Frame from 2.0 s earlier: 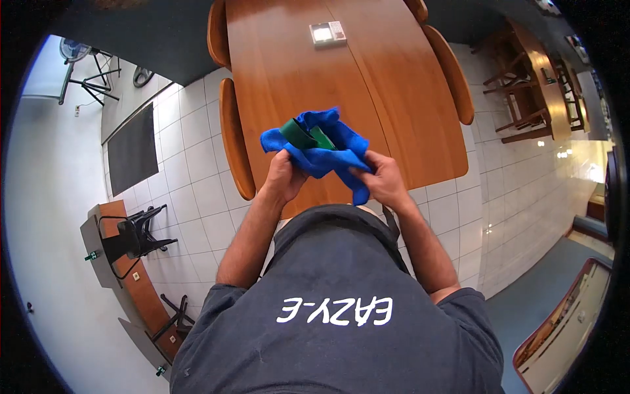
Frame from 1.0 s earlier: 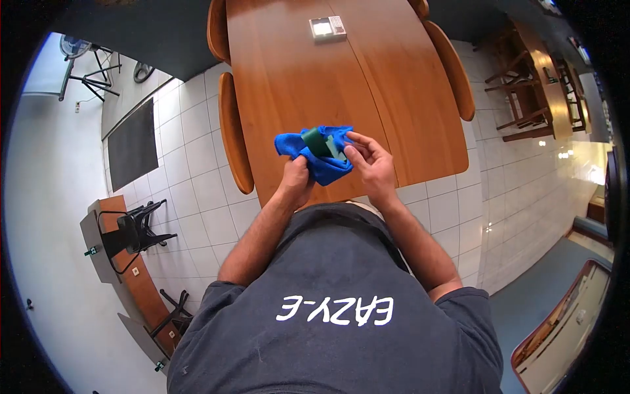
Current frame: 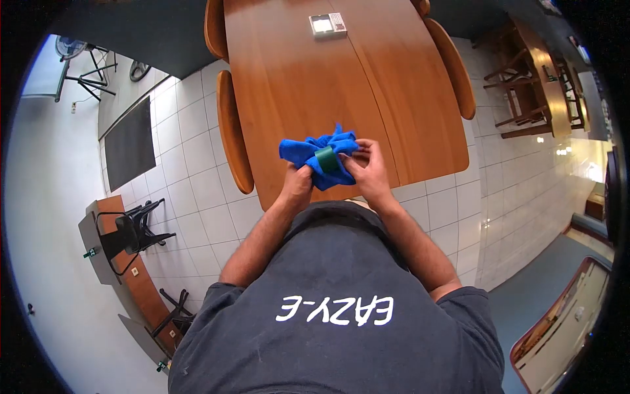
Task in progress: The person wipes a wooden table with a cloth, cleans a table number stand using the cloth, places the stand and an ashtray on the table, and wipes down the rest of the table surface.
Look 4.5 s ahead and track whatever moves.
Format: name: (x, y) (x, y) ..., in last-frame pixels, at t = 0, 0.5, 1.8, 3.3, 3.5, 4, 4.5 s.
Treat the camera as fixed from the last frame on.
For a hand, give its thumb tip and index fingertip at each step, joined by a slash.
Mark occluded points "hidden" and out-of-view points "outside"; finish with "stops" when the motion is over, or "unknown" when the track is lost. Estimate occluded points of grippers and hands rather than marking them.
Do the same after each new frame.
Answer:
blue cloth: (319, 156) (317, 157) (221, 183) (234, 208) (240, 206) (242, 203) (236, 207)
green table number stand: (328, 161) (331, 171) (227, 196) (242, 225) (249, 226) (248, 218) (245, 226)
left hand: (322, 157)/(327, 149) (320, 167)/(320, 153) (226, 190)/(225, 175) (231, 214)/(239, 191) (239, 212)/(246, 188) (240, 210)/(247, 187) (234, 208)/(242, 187)
right hand: (356, 147)/(354, 137) (333, 158)/(330, 153) (237, 194)/(231, 185) (249, 222)/(247, 209) (252, 223)/(249, 209) (257, 217)/(252, 207) (254, 221)/(247, 212)

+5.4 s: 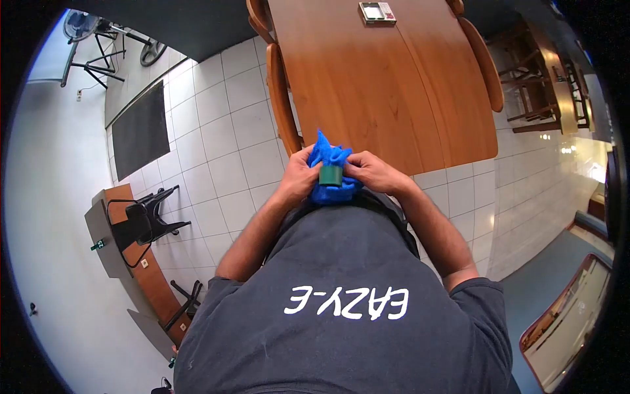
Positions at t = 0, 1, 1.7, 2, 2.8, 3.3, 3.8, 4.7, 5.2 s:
blue cloth: (331, 169) (332, 173) (334, 177) (335, 179) (334, 178) (335, 177) (334, 183) (337, 181) (334, 174)
green table number stand: (331, 175) (332, 189) (339, 185) (338, 187) (340, 193) (341, 197) (340, 195) (340, 193) (343, 157)
left hand: (331, 163)/(334, 149) (327, 174)/(333, 150) (328, 199)/(334, 148) (323, 185)/(335, 152) (329, 200)/(339, 150) (337, 182)/(344, 148) (325, 201)/(339, 149) (327, 190)/(339, 149) (323, 168)/(320, 128)
right hand: (338, 171)/(332, 175) (349, 189)/(329, 169) (349, 181)/(331, 169) (352, 190)/(335, 173) (342, 177)/(330, 170) (349, 199)/(337, 174) (354, 189)/(338, 177) (356, 192)/(344, 178) (350, 149)/(335, 143)

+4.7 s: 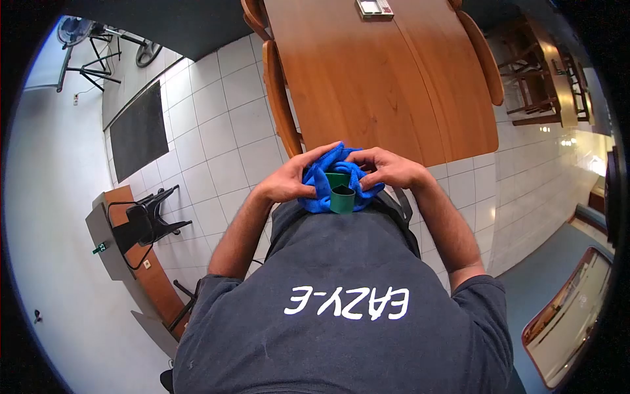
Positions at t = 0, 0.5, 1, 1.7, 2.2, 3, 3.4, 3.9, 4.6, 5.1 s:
blue cloth: (337, 178) (334, 172) (336, 173) (334, 163) (349, 153) (337, 155) (335, 165) (326, 168) (292, 185) (306, 183)
green table number stand: (341, 191) (343, 154) (344, 157) (373, 142) (375, 143) (343, 185) (342, 193) (328, 190) (294, 187) (306, 173)
left hand: (327, 189)/(338, 146) (323, 167)/(319, 125) (329, 178)/(315, 123) (297, 133)/(307, 133) (323, 156)/(324, 122) (333, 158)/(335, 146) (332, 164)/(333, 149) (320, 166)/(327, 156) (286, 175)/(293, 161) (297, 161)/(308, 159)
right hand: (357, 190)/(344, 175) (349, 146)/(334, 140) (352, 144)/(339, 137) (397, 134)/(362, 131) (383, 134)/(353, 132) (348, 164)/(342, 145) (348, 185)/(341, 167) (335, 176)/(332, 162) (302, 196)/(300, 171) (350, 174)/(349, 151)

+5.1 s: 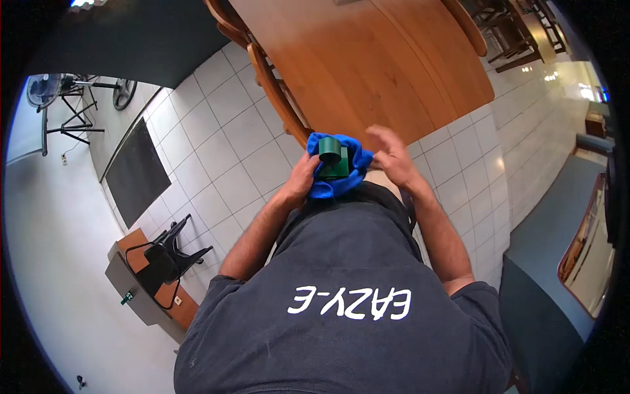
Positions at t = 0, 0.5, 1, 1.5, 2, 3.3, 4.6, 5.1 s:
blue cloth: (337, 169) (370, 133) (392, 125) (391, 120) (389, 116) (391, 120) (384, 125) (386, 118)
green table number stand: (334, 160) (399, 110) (400, 37) (368, 12) (364, 7) outside (366, 10) (366, 10)
left hand: (323, 149)/(331, 146) (360, 106)/(373, 120) (379, 105)/(389, 117) (376, 104)/(386, 115) (376, 100)/(385, 111) (378, 105)/(386, 113) (368, 114)/(378, 123) (370, 106)/(381, 116)
right hand: (376, 150)/(369, 128) (423, 84)/(416, 82) (411, 25)/(406, 23) (370, 4)/(365, 1) (361, 5)/outside (367, 6)/outside outside outside

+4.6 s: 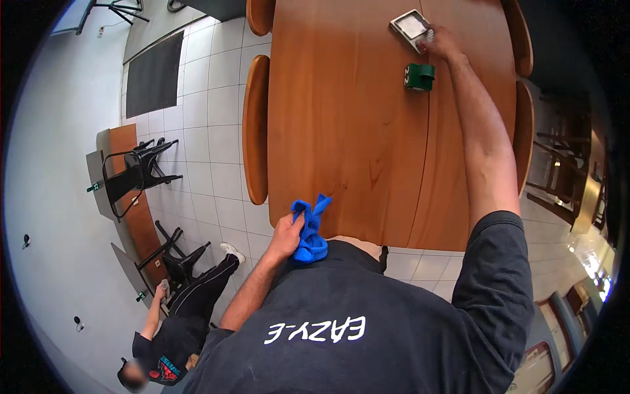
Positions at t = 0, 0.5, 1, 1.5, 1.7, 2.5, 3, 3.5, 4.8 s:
blue cloth: (310, 230) (314, 229) (314, 225) (313, 222) (312, 221) (315, 225) (316, 181) (325, 179) (432, 220)
square metal ashtray: (412, 31) (412, 41) (410, 45) (408, 41) stops
left hand: (302, 213)/(309, 223) (307, 210)/(314, 221) (309, 207)/(317, 216) (308, 203)/(315, 214) (307, 202)/(314, 213) (311, 206)/(319, 216) (291, 207)/(304, 195) (336, 214)/(347, 192) (428, 236)/(443, 217)
right hand: (419, 40)/(427, 25) (423, 45)/(427, 46) (424, 51)/(426, 49) (422, 49)/(422, 46) (439, 50)/(436, 39) (401, 78)/(439, 72) (370, 203)/(390, 190) (352, 263)/(359, 258) outside

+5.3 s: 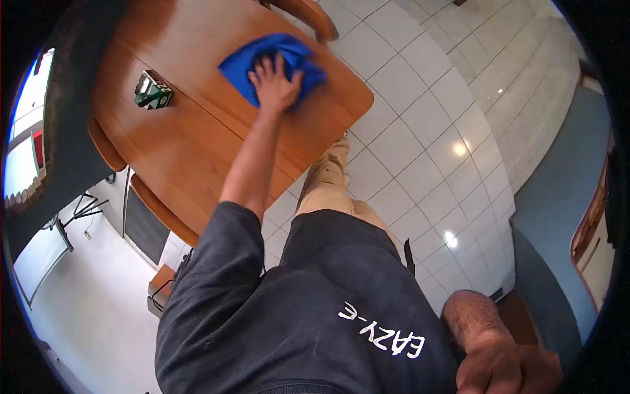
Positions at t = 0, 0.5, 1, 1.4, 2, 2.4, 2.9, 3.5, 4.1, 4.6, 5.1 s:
blue cloth: (273, 71) (256, 31) (282, 39) (317, 69) (280, 136) (266, 149) (255, 191) (152, 158) (216, 209) (262, 89) (219, 178)
left hand: (302, 72)/(277, 52) (281, 26)/(255, 16) (314, 42)/(292, 21) (364, 90)/(350, 62) (300, 149)/(299, 124) (281, 157)/(267, 135) (279, 216)/(270, 194) (167, 158)/(153, 146) (191, 205)/(189, 199) (174, 189)/(164, 186) (178, 190)/(167, 186)

